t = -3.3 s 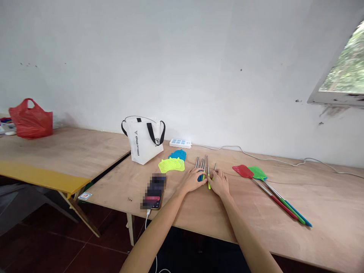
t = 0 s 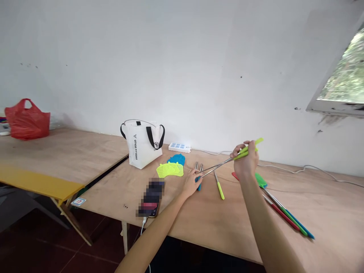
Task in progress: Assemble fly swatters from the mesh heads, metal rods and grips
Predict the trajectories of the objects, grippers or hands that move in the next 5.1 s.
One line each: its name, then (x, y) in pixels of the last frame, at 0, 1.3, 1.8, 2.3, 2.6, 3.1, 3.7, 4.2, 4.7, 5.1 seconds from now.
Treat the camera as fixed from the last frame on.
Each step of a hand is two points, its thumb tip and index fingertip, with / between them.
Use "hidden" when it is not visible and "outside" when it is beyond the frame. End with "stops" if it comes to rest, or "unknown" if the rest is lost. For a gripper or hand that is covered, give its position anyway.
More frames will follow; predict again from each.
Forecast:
bunch of yellow-grip rods: (230, 159) (219, 179) (216, 173) (205, 190) (206, 185) (204, 176) (205, 181) stops
single yellow-grip rod: (219, 185) (219, 185) (219, 185) (219, 185) (219, 185) (219, 185) (219, 185) (215, 184) (208, 180) (208, 180)
left hand: (203, 177)/(206, 178) (193, 173)/(196, 173) (194, 174)/(197, 173) (192, 178)/(198, 177) (194, 178)/(199, 178) (198, 179)/(200, 177) (201, 181)/(201, 177) (200, 181)/(199, 177) (207, 189)/(205, 178) (209, 191)/(207, 180)
right hand: (253, 141)/(245, 144) (222, 157)/(222, 167) (216, 158)/(215, 166) (198, 191)/(196, 190) (204, 187)/(200, 187) (212, 183)/(203, 177) (213, 184)/(202, 177) (216, 183)/(213, 182) (231, 182)/(227, 177) (266, 197)/(270, 194)

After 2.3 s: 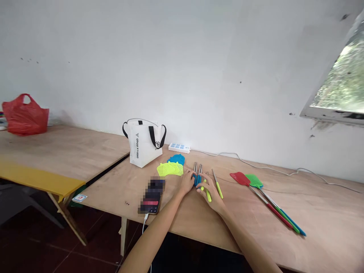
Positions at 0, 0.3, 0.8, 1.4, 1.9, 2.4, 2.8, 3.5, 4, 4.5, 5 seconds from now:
bunch of yellow-grip rods: (205, 188) (206, 184) (204, 176) (205, 180) stops
single yellow-grip rod: (218, 184) (218, 184) (218, 184) (218, 184) (215, 182) (208, 179) stops
red, green and blue mesh heads: (246, 180) (246, 180) (246, 180) (246, 180) (246, 180) (246, 180) (248, 179) (221, 159) (205, 190) (213, 191) (216, 182)
red, green and blue grip rods: (279, 211) (279, 211) (279, 211) (279, 211) (279, 211) (279, 211) (277, 207) (240, 180) (225, 184) (239, 196) (246, 199)
left hand: (192, 178)/(197, 176) (194, 178)/(198, 178) (197, 178)/(200, 177) (200, 180)/(201, 177) (199, 180)/(198, 177) (207, 188)/(205, 178) (209, 190)/(207, 179) (194, 167)/(192, 164) (192, 191)/(214, 184) (192, 185)/(194, 179) (157, 194)/(150, 183)
right hand: (198, 189)/(196, 189) (203, 186)/(199, 186) (211, 183)/(203, 177) (212, 184)/(202, 177) (215, 183)/(212, 182) (229, 182)/(226, 177) (263, 197)/(266, 195) (232, 176)/(230, 177) (217, 189)/(209, 192) (226, 194)/(223, 198) (231, 192)/(227, 193)

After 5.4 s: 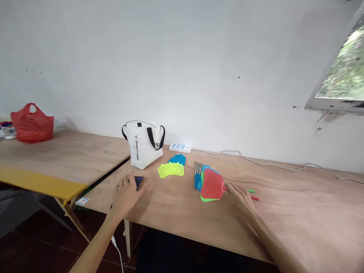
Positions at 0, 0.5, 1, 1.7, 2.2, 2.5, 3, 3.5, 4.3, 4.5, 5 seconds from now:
red, green and blue mesh heads: (211, 184) (195, 211) (209, 229) (216, 233) (201, 228) (206, 227) (212, 229) (187, 196) (170, 172) (172, 171) (182, 173)
red, green and blue grip rods: (243, 193) (216, 188) (214, 176) (216, 178) (206, 170) (216, 175) (218, 172) (254, 178) (242, 180) stops
yellow mesh heads: (171, 170) (171, 170) (171, 170) (171, 170) (171, 170) (171, 170) (171, 170) (171, 170) (177, 169) (180, 170) (186, 169)
left hand: (146, 183)/(134, 175) (196, 241)/(211, 190) outside/(220, 225) (223, 265)/(230, 232) (203, 257)/(216, 226) (211, 254)/(225, 224) (219, 264)/(230, 224) unknown
right hand: (228, 189)/(225, 192) (209, 191)/(206, 197) (235, 187)/(233, 179) (214, 173)/(212, 181) (205, 161)/(204, 168) (214, 167)/(212, 174) (216, 175)/(212, 176) (246, 168)/(246, 177) (235, 180)/(235, 182) stops

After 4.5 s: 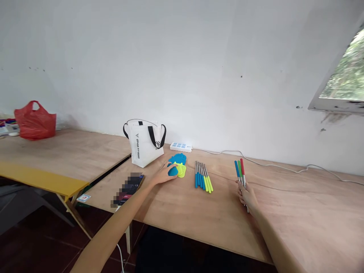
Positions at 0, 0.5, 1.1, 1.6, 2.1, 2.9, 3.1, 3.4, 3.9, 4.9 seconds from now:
red, green and blue mesh heads: (172, 171) (182, 172) (177, 168) (172, 174) (170, 177) (169, 179) (169, 179) (169, 179) (169, 179) (169, 181)
red, green and blue grip rods: (242, 180) (243, 180) (242, 180) (242, 179) (237, 179) (216, 193) (218, 205) (225, 183) (227, 179) (217, 181)
yellow mesh heads: (180, 170) (186, 169) (180, 165) (173, 163) (171, 164) (171, 164) (171, 164) (171, 164) (171, 164) (176, 166)
left hand: (177, 177)/(178, 164) (187, 177)/(185, 166) (180, 172)/(178, 162) (177, 183)/(179, 168) (174, 169)/(167, 159) (205, 178)/(210, 183) (227, 211)/(226, 202) (231, 188)/(224, 186) (229, 196)/(217, 173) (177, 166)/(174, 163)
right hand: (236, 181)/(236, 183) (236, 181)/(237, 183) (236, 181)/(237, 183) (236, 181)/(236, 183) (234, 186)/(234, 185) (228, 185)/(217, 184) (224, 185)/(220, 187) (233, 176)/(237, 166) (222, 168)/(223, 170) (175, 184)/(177, 171)

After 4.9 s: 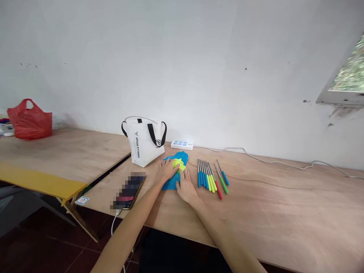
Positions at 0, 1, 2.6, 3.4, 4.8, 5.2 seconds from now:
left hand: (179, 164)/(176, 161) (176, 164)/(174, 160) (173, 163)/(173, 159) (173, 163)/(174, 160) (171, 167)/(164, 163) (171, 173)/(166, 165)
right hand: (177, 183)/(179, 169) (181, 165)/(181, 159) (184, 171)/(182, 163) (184, 172)/(182, 162) (182, 179)/(182, 176) (180, 176)/(181, 175)

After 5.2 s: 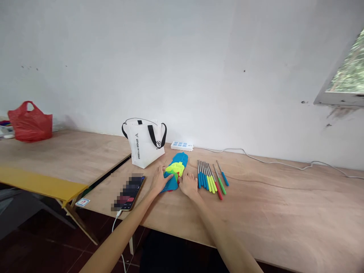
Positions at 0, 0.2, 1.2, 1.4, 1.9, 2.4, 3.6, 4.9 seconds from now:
left hand: (171, 174)/(166, 166) (175, 175)/(169, 165) (176, 176)/(169, 166) (177, 173)/(169, 164) (222, 198)/(215, 174) (215, 196)/(211, 175) (207, 192)/(206, 176) (208, 183)/(206, 177)
right hand: (180, 177)/(181, 176) (183, 175)/(183, 173) (183, 192)/(177, 182) (200, 184)/(194, 177) (223, 178)/(220, 181) (217, 184)/(215, 178) (216, 193)/(212, 182) (212, 177)/(216, 176)

